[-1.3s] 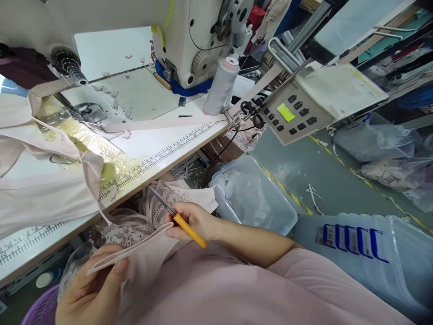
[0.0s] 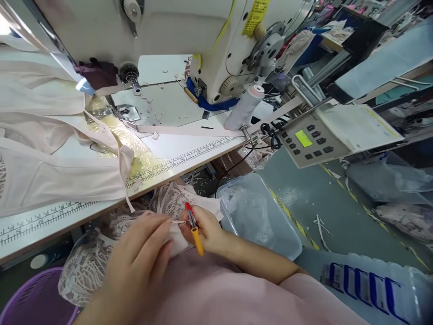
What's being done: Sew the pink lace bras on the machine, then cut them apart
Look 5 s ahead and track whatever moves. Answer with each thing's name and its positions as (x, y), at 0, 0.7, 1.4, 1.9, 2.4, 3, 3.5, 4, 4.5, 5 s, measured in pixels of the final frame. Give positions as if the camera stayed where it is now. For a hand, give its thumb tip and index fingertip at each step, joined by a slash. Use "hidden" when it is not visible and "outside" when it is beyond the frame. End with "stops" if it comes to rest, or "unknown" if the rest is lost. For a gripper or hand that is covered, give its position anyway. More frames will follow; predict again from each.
scissors with orange and red handles: (194, 226) (185, 229) (177, 228) (187, 224) (192, 218) (208, 216) (209, 217) stops
pink lace bra: (175, 237) (169, 238) (155, 241) (162, 243) (164, 239) (169, 242) (172, 241) (174, 241) stops
left hand: (162, 240)/(168, 231) (168, 229)/(162, 234) (152, 232)/(142, 236) (152, 232)/(150, 234) (156, 229)/(154, 231) (167, 230)/(167, 237) (167, 229)/(166, 234) (172, 228)/(170, 239) (171, 227)/(173, 239) (173, 226)/(174, 240)
right hand: (180, 228)/(189, 226) (172, 244)/(187, 228) (159, 249)/(175, 230) (172, 242)/(181, 223) (176, 245)/(189, 217) (213, 244)/(216, 216) (209, 228)/(215, 213) (213, 225)/(223, 214) (215, 233)/(224, 216) (210, 243)/(225, 217)

